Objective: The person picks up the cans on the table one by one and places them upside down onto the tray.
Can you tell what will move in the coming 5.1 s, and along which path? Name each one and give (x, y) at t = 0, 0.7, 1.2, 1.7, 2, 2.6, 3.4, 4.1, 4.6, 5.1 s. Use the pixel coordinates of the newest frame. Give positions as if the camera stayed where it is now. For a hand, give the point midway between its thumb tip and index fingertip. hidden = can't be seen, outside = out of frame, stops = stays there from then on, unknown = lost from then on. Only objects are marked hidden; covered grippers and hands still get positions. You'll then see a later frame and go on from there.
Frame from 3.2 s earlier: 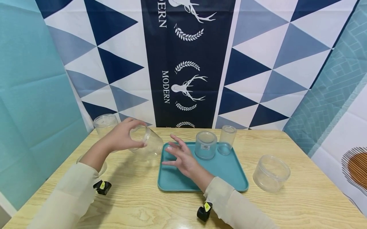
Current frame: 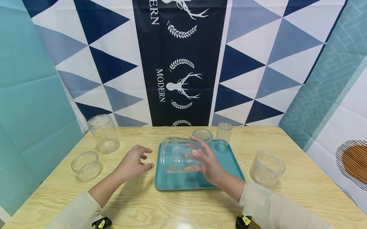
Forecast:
wide clear plastic jar: (181, 155) (187, 144) (187, 137) (182, 136) (180, 137) (175, 137) (175, 143) stops
left hand: (158, 159) (166, 173) (167, 176) (167, 178) (167, 177) (167, 175) (167, 177) (168, 176) (168, 176) (166, 172)
right hand: (197, 144) (202, 130) (198, 124) (191, 123) (187, 125) (178, 129) (173, 137) (170, 141) stops

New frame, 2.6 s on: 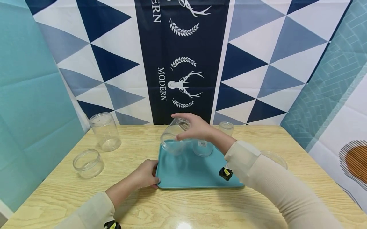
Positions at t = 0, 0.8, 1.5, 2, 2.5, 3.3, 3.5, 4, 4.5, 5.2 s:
wide clear plastic jar: (176, 136) (176, 142) stops
left hand: (168, 174) (168, 176) (168, 174) (169, 175) (167, 171) (168, 170) (169, 170) (178, 166) (191, 168) (211, 167)
right hand: (179, 127) (174, 136) (171, 139) (170, 138) (170, 138) (178, 149) (182, 155) (196, 158) (217, 160) (244, 159)

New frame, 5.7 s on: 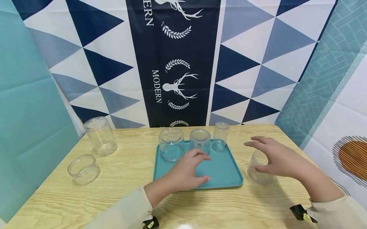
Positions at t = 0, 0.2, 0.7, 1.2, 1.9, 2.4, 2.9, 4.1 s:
frosted plastic jar: (264, 168) (264, 168) (264, 168) (263, 167) (260, 165) (256, 160) (248, 156) (220, 154)
left hand: (217, 168) (221, 168) (232, 172) (237, 171) (237, 165) (234, 163) (224, 157) (216, 146)
right hand: (255, 157) (259, 157) (262, 162) (264, 165) (264, 162) (263, 156) (255, 155) (234, 156)

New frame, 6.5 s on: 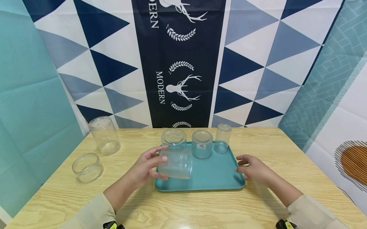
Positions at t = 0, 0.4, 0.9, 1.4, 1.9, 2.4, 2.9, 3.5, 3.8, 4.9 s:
frosted plastic jar: (175, 163) (173, 163) (172, 164) (173, 166) (174, 170) stops
left hand: (173, 152) (172, 153) (174, 153) (178, 155) (183, 162) (188, 166) (190, 165) (184, 164) (180, 165) (161, 163)
right hand: (242, 164) (245, 167) (245, 168) (245, 168) (245, 167) (245, 167) (245, 167) (244, 168) (243, 168) (212, 162)

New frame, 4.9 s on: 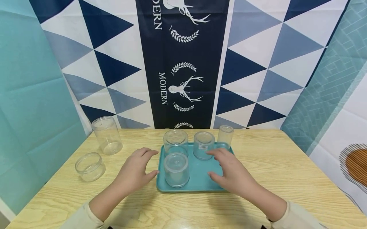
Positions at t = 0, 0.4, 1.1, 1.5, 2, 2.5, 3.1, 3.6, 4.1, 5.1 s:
short clear plastic jar: (90, 167) (90, 167) (90, 167) (90, 167) (90, 167) (90, 167) (90, 167) (92, 168) (96, 164) (119, 152)
left hand: (163, 162) (157, 164) (144, 160) (137, 161) (124, 161) (109, 161) (103, 165) (104, 164) (110, 161) (127, 149)
right hand: (214, 163) (196, 165) (169, 166) (153, 172) (142, 171) (132, 169) (130, 167) (132, 168) (133, 166) (142, 151)

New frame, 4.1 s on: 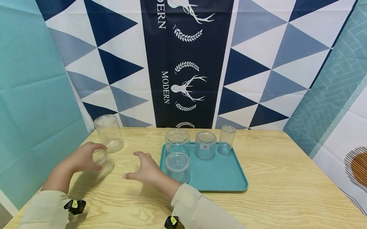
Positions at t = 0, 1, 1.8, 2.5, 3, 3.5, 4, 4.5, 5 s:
short clear plastic jar: (97, 160) (120, 147) (142, 143) (173, 144) (187, 143) (205, 142) (215, 147) (218, 149) (223, 151)
left hand: (111, 159) (129, 146) (150, 142) (180, 145) (186, 147) (176, 143) (165, 142) (163, 153) (165, 166)
right hand: (134, 164) (143, 149) (159, 135) (182, 136) (199, 136) (216, 135) (226, 139) (228, 141) (230, 144)

